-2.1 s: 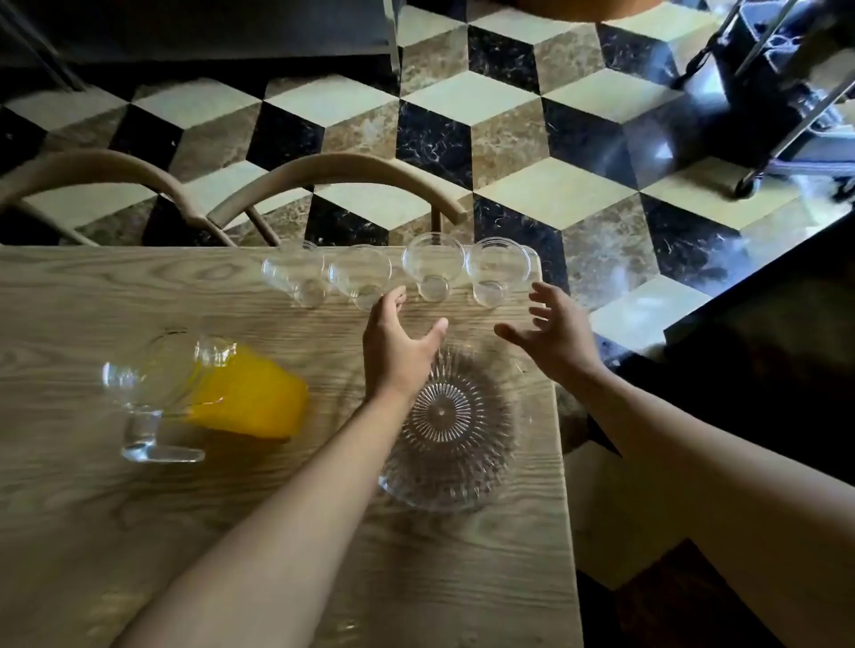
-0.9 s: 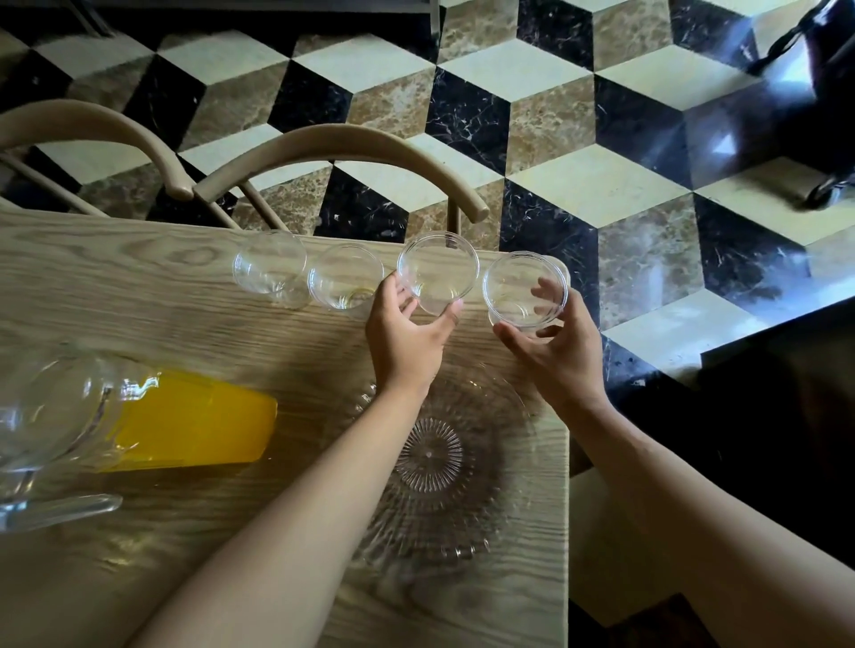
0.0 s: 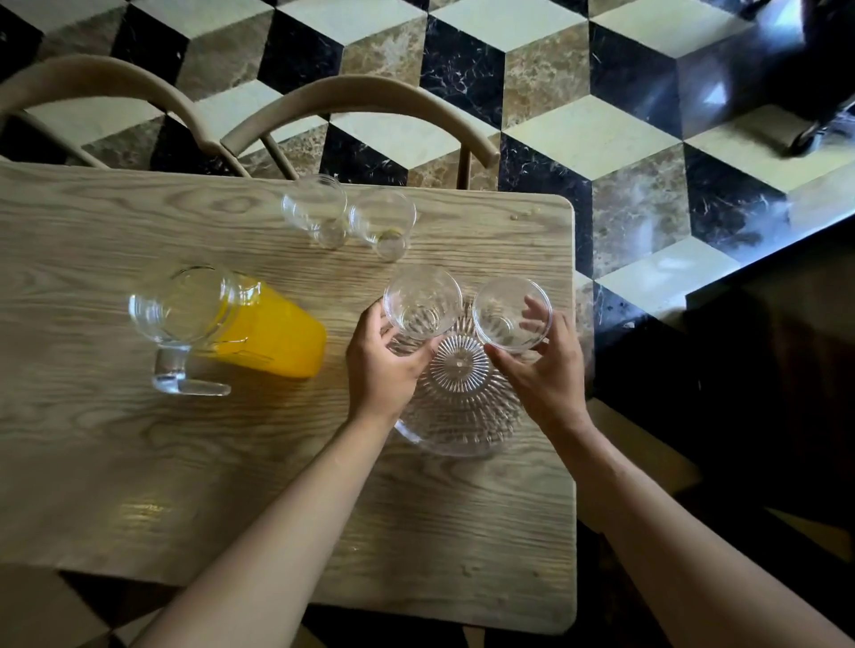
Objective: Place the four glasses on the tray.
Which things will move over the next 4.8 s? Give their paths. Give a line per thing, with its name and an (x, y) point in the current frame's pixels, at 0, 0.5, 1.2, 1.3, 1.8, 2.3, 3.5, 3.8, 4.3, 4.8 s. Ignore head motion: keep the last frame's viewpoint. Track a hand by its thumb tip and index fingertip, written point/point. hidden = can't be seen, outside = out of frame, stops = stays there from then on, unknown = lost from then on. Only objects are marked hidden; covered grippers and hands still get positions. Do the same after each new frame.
clear plastic cup: (509, 315) (500, 329) stops
clear plastic cup: (423, 303) (427, 321) stops
clear plastic cup: (383, 222) (383, 222) (383, 222) (383, 222) (383, 222) (383, 222) (383, 222) (397, 225) (385, 222) (371, 172)
clear plastic cup: (318, 211) (318, 211) (318, 211) (318, 211) (318, 211) (318, 211) (318, 211) (319, 209) (324, 210) (261, 143)
left hand: (445, 338)/(393, 303) (438, 357)/(394, 317) (425, 377)/(379, 329) (423, 383)/(376, 332) (396, 471)/(343, 393) (310, 484)/(241, 371) (292, 255)/(282, 190) (315, 254)/(303, 188) (330, 247)/(321, 197) (283, 186)/(261, 128)
right hand: (484, 349)/(525, 299) (479, 361)/(516, 314) (486, 381)/(534, 326) (485, 386)/(543, 329) (476, 419)/(554, 345) (412, 424)/(497, 306) (418, 271)/(431, 208) (422, 270)/(417, 213) (392, 265)/(394, 210) (371, 218)/(388, 158)

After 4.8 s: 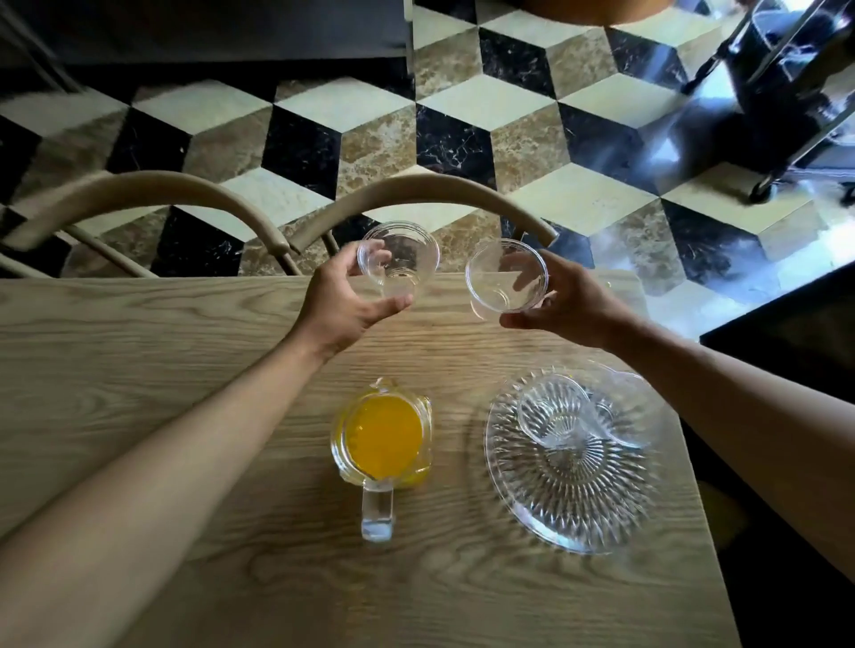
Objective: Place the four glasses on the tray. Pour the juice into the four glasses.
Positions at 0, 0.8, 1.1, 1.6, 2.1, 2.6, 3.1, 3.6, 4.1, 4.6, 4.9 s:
clear plastic cup: (505, 279) (738, 403) (705, 487) (657, 514) (644, 495) stops
clear plastic cup: (398, 261) (575, 391) (563, 507) (561, 504) (557, 490) (556, 488) (566, 495) stops
left hand: (417, 298)/(385, 244) (599, 468)/(541, 377) (602, 544)/(536, 465) (584, 554)/(523, 483) (569, 540)/(521, 476) (570, 539)/(514, 472) (572, 583)/(502, 500) outside/(459, 607) (410, 600)/(338, 528) (400, 508)/(362, 398) (385, 491)/(383, 401)
right hand: (504, 321)/(504, 261) (713, 484)/(715, 376) (680, 541)/(695, 458) (631, 553)/(652, 482) (624, 532)/(643, 470) (621, 531)/(643, 467) (664, 582)/(691, 500) outside/(635, 578) (435, 618)/(442, 547) (380, 525)/(382, 520) (377, 532)/(366, 513)

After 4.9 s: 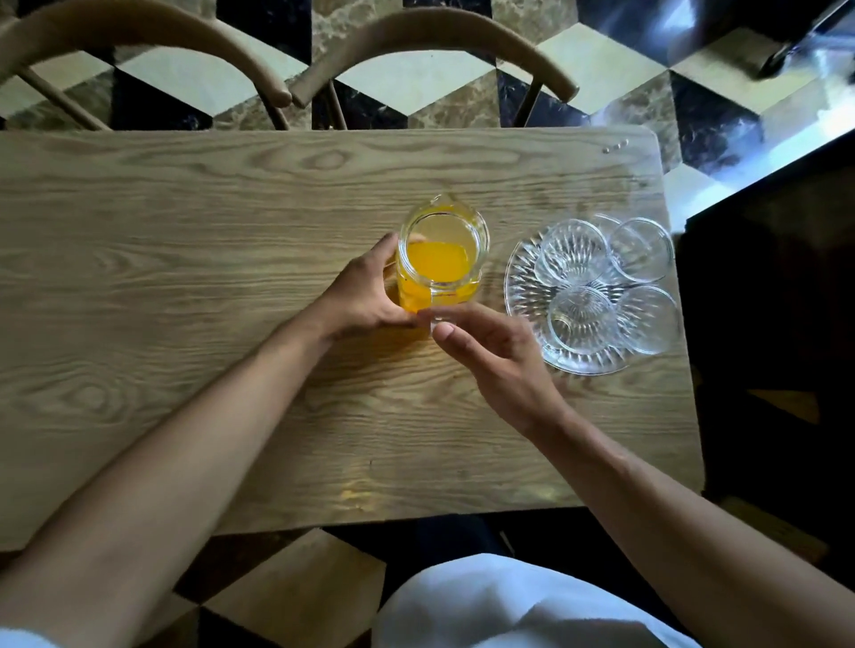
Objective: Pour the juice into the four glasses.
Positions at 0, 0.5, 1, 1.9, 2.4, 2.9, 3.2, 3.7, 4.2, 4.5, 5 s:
glass pitcher of orange juice: (441, 259) (443, 265) (527, 363) (794, 447) (779, 393) (758, 377) (750, 374) (750, 372) (760, 367) (766, 366) (767, 365)
left hand: (425, 322)/(417, 246) (453, 329)/(421, 256) (551, 424)/(484, 360) (775, 496)/(705, 415) (785, 441)/(719, 391) (782, 429)/(730, 404) (779, 423)/(743, 406) (772, 430)/(747, 416) (777, 423)/(768, 413) (783, 424)/(777, 415) (786, 414)/(777, 407)
right hand: (441, 327)/(425, 320) (464, 313)/(446, 330) (589, 408)/(574, 445) outside outside (824, 354)/(817, 391) (800, 341)/(799, 380) (782, 331)/(782, 371) (777, 321)/(780, 360) (774, 318)/(783, 360) (763, 313)/(783, 355)

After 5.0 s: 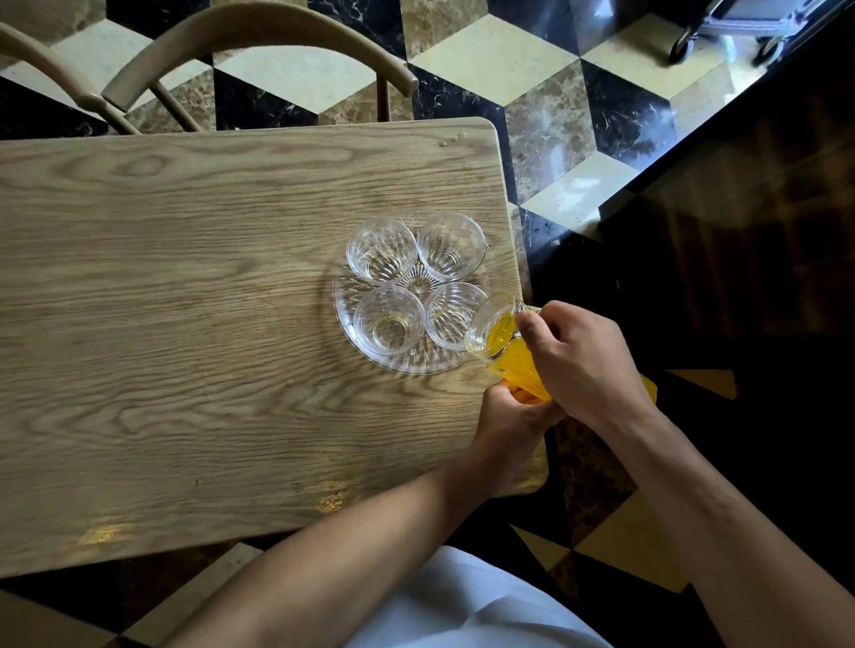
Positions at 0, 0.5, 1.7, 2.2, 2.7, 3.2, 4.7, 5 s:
glass pitcher of orange juice: (540, 358) (541, 358) (537, 354) (540, 355) (544, 357) (543, 357) (629, 350) (678, 329)
left hand: (574, 405)/(550, 400) (574, 401)/(561, 389) (582, 389)/(565, 385) (592, 397)/(567, 390) (598, 399)/(572, 388) (596, 393)/(566, 391) (649, 366)/(612, 383) (675, 350)/(660, 360)
right hand: (522, 307)/(543, 348) (519, 302)/(534, 340) (502, 293)/(525, 332) (505, 296)/(526, 337) (507, 294)/(528, 335) (505, 295)/(526, 337) (644, 284)/(639, 323) (706, 266)/(693, 304)

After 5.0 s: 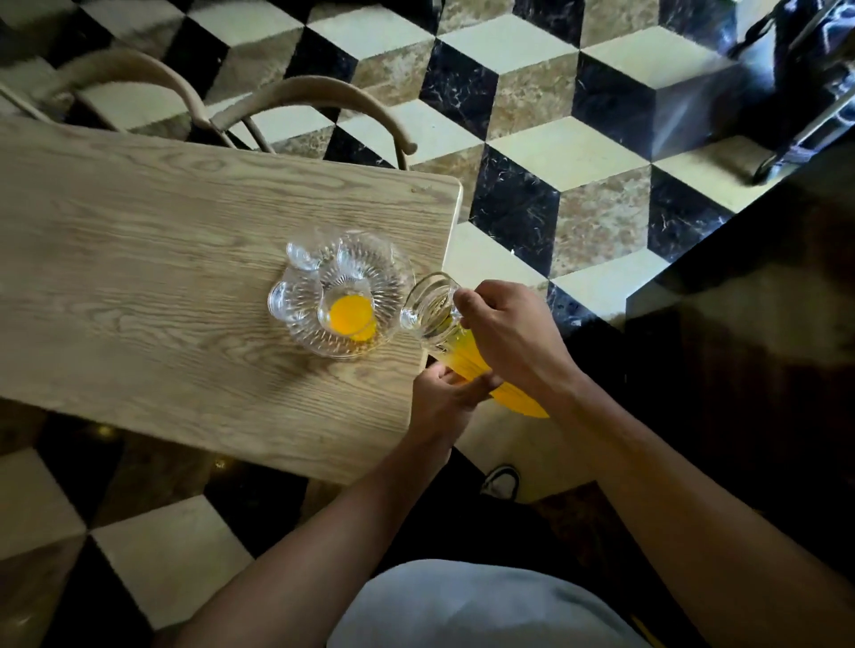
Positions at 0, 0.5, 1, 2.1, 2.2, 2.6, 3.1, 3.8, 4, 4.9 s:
glass pitcher of orange juice: (472, 349) (486, 311) (453, 253) (433, 223) (431, 222) (425, 218) (425, 221) (418, 222) stops
left hand: (499, 382)/(473, 382) (529, 331)/(495, 341) (498, 267)/(462, 292) (470, 212)/(454, 258) (469, 208)/(451, 262) (448, 198)/(445, 255) (461, 212)/(461, 249) (457, 210)/(456, 251) (456, 208)/(452, 252) (444, 194)/(462, 234)
right hand: (461, 283)/(464, 320) (470, 251)/(482, 285) (431, 206)/(449, 235) (382, 180)/(413, 200) (379, 184)/(411, 200) (376, 188)/(407, 199) (368, 189)/(401, 195) (359, 192)/(386, 190) stops

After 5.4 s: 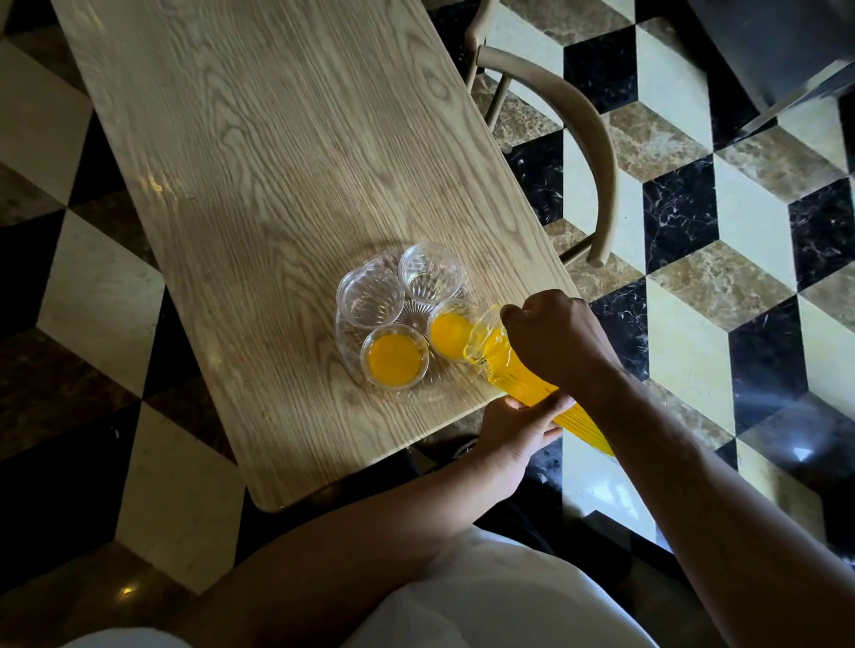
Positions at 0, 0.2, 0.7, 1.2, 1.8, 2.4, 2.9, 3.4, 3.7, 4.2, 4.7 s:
glass pitcher of orange juice: (534, 378) (534, 379) (534, 376) (534, 375) (535, 376) (576, 358) (573, 316) (556, 287) (543, 270) (527, 264) (521, 256)
left hand: (579, 393)/(549, 404) (580, 390)/(548, 407) (582, 388)/(543, 411) (583, 389)/(545, 409) (585, 389)/(555, 409) (621, 362)/(554, 385) (598, 331)/(569, 352) (608, 286)/(570, 316) (585, 271)/(559, 305) (566, 255)/(544, 302) (563, 244)/(540, 287)
right hand: (514, 304)/(537, 337) (513, 303)/(536, 335) (511, 303)/(532, 336) (511, 301)/(535, 336) (513, 307)/(532, 338) (560, 284)/(569, 317) (559, 247)/(570, 278) (527, 224)/(548, 255) (511, 212)/(533, 238) (487, 210)/(503, 233) (471, 210)/(500, 228)

